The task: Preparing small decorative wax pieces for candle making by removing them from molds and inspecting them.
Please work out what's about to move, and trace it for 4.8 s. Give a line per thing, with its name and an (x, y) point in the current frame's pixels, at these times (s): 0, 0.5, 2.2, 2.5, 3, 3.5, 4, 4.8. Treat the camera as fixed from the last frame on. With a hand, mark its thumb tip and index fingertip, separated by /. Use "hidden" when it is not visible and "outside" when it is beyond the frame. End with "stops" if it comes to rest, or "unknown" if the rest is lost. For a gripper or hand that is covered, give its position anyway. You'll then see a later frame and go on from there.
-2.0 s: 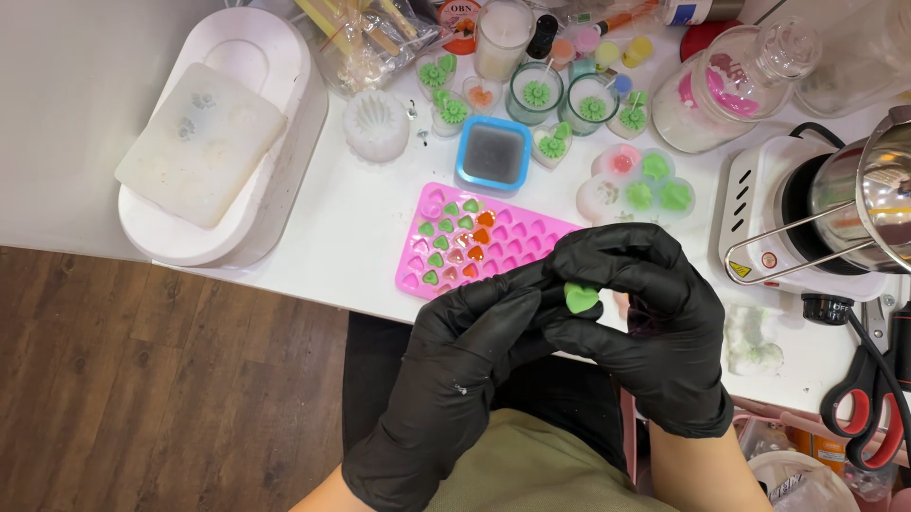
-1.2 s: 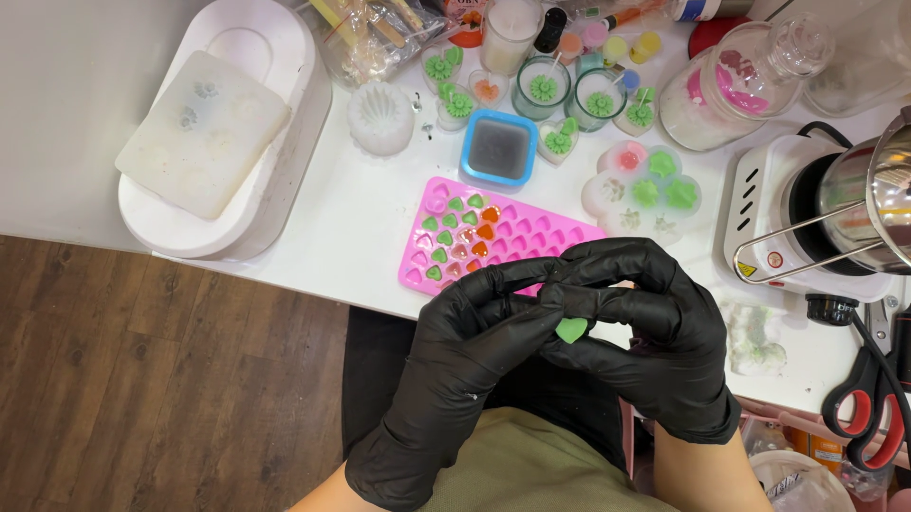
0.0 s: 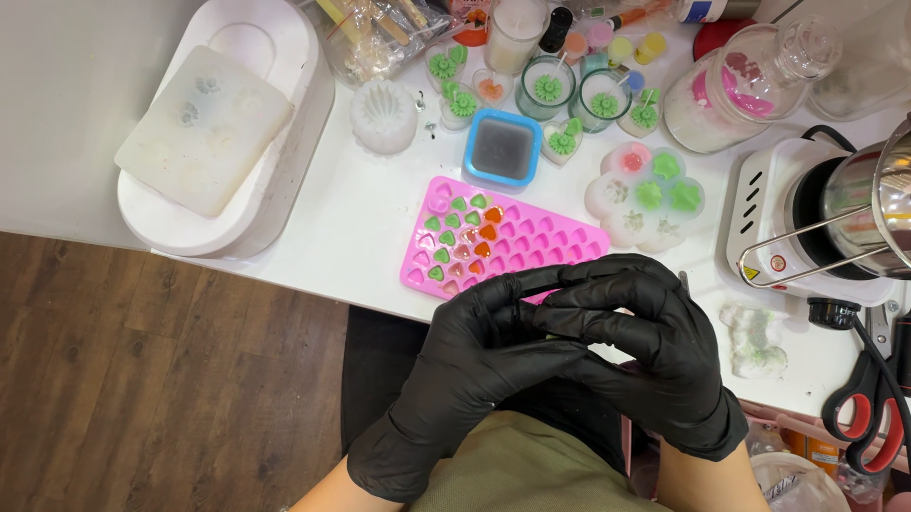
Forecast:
left hand: (567, 356)/(567, 279) (452, 209)/(541, 179) (550, 232)/(546, 162) (452, 185)/(548, 149) (454, 194)/(549, 149) (449, 210)/(532, 150) (475, 221)/(536, 167) (436, 198)/(536, 154)
right hand: (557, 364)/(556, 316) (507, 333)/(503, 273) (413, 311)/(375, 197) (394, 287)/(381, 178) (388, 306)/(350, 199) (439, 234)/(458, 134) (459, 250)/(472, 154) (690, 231)/(590, 105)

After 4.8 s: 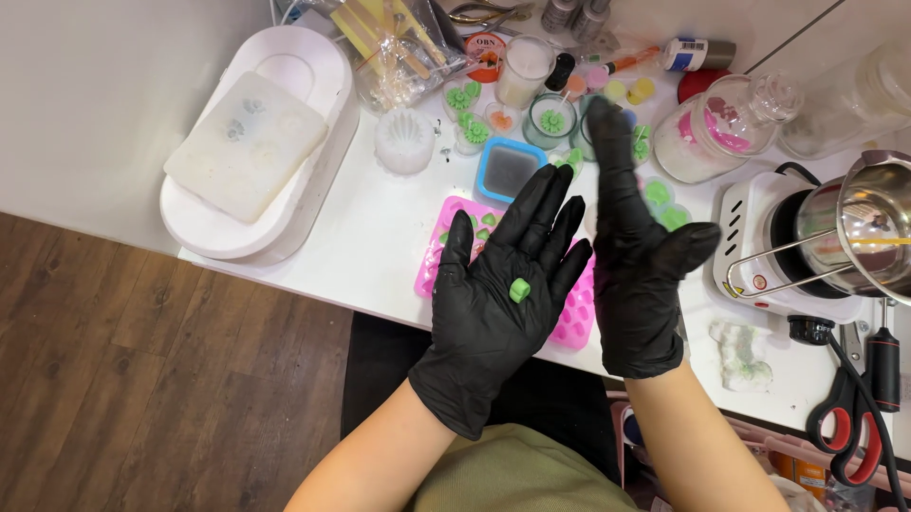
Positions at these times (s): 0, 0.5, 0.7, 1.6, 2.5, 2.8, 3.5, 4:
left hand: (459, 209)/(545, 174) (511, 222)/(594, 201) (586, 231)/(470, 202) (465, 239)/(553, 210) (521, 260)/(604, 242) (547, 285)/(625, 271) (556, 295)/(623, 268) (538, 300)/(614, 283)
right hand: (683, 235)/(594, 134) (459, 334)/(441, 225) (458, 347)/(419, 256) (631, 310)/(657, 236) (497, 422)/(470, 350) (514, 433)/(473, 359) (506, 446)/(491, 341) (509, 448)/(481, 355)

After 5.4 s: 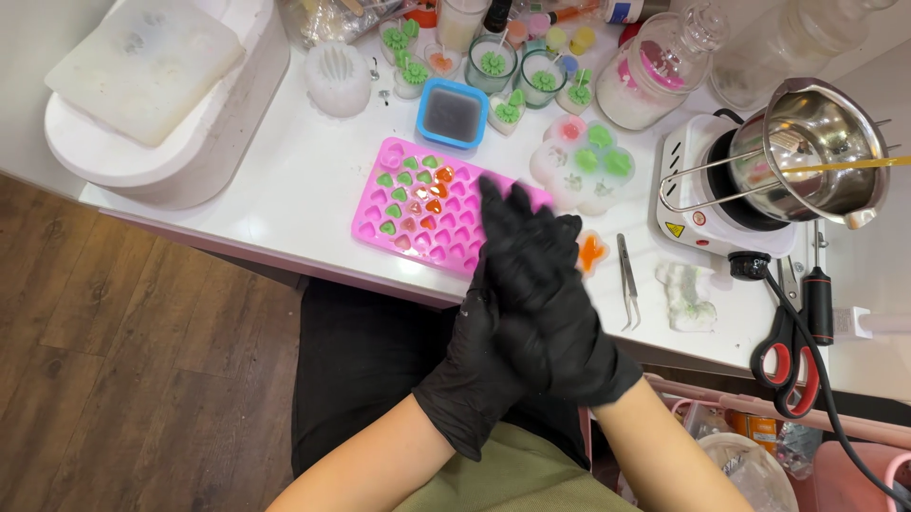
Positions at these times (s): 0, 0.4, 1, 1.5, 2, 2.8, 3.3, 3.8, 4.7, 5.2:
left hand: (492, 253)/(550, 220) (489, 274)/(508, 197) (473, 342)/(453, 262) (513, 318)/(534, 245) (471, 370)/(448, 287) (458, 291)/(461, 234) (458, 234)/(532, 211) (426, 231)/(507, 212) (437, 234)/(519, 203) (442, 256)/(512, 236)
right hand: (487, 314)/(496, 218) (465, 341)/(449, 240) (460, 377)/(436, 291) (462, 392)/(430, 322) (449, 388)/(421, 299) (444, 317)/(427, 218) (433, 388)/(413, 300) (468, 335)/(450, 261) (428, 427)/(391, 374) (462, 365)/(440, 298)

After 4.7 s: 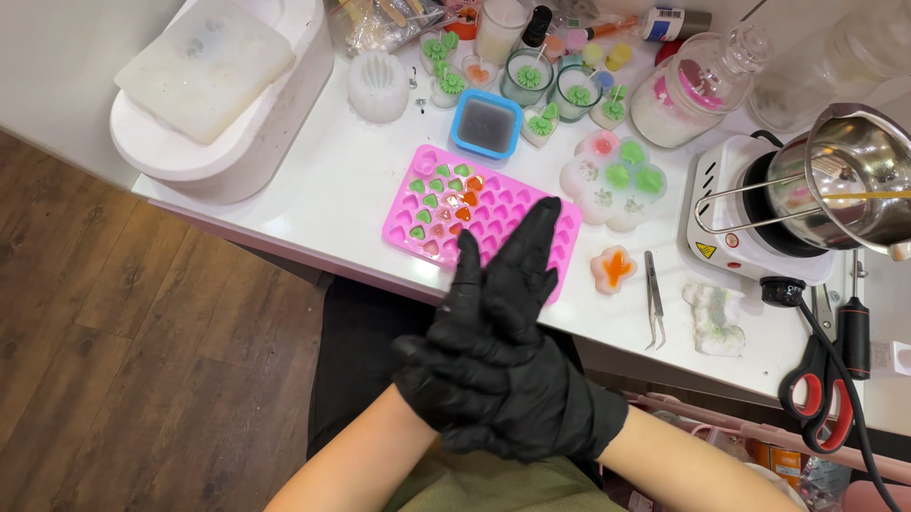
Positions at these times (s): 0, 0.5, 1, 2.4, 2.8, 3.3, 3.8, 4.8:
left hand: (468, 236)/(548, 210) (470, 258)/(539, 243) (509, 290)/(557, 269) (498, 313)/(511, 249) (487, 312)/(489, 244) (487, 354)/(454, 274) (453, 291)/(473, 219) (466, 221)/(553, 200)
right hand: (449, 426)/(416, 371) (484, 367)/(467, 299) (468, 326)/(466, 239) (486, 392)/(472, 289) (478, 377)/(468, 272) (472, 368)/(455, 274) (473, 365)/(474, 239) (539, 338)/(536, 295)

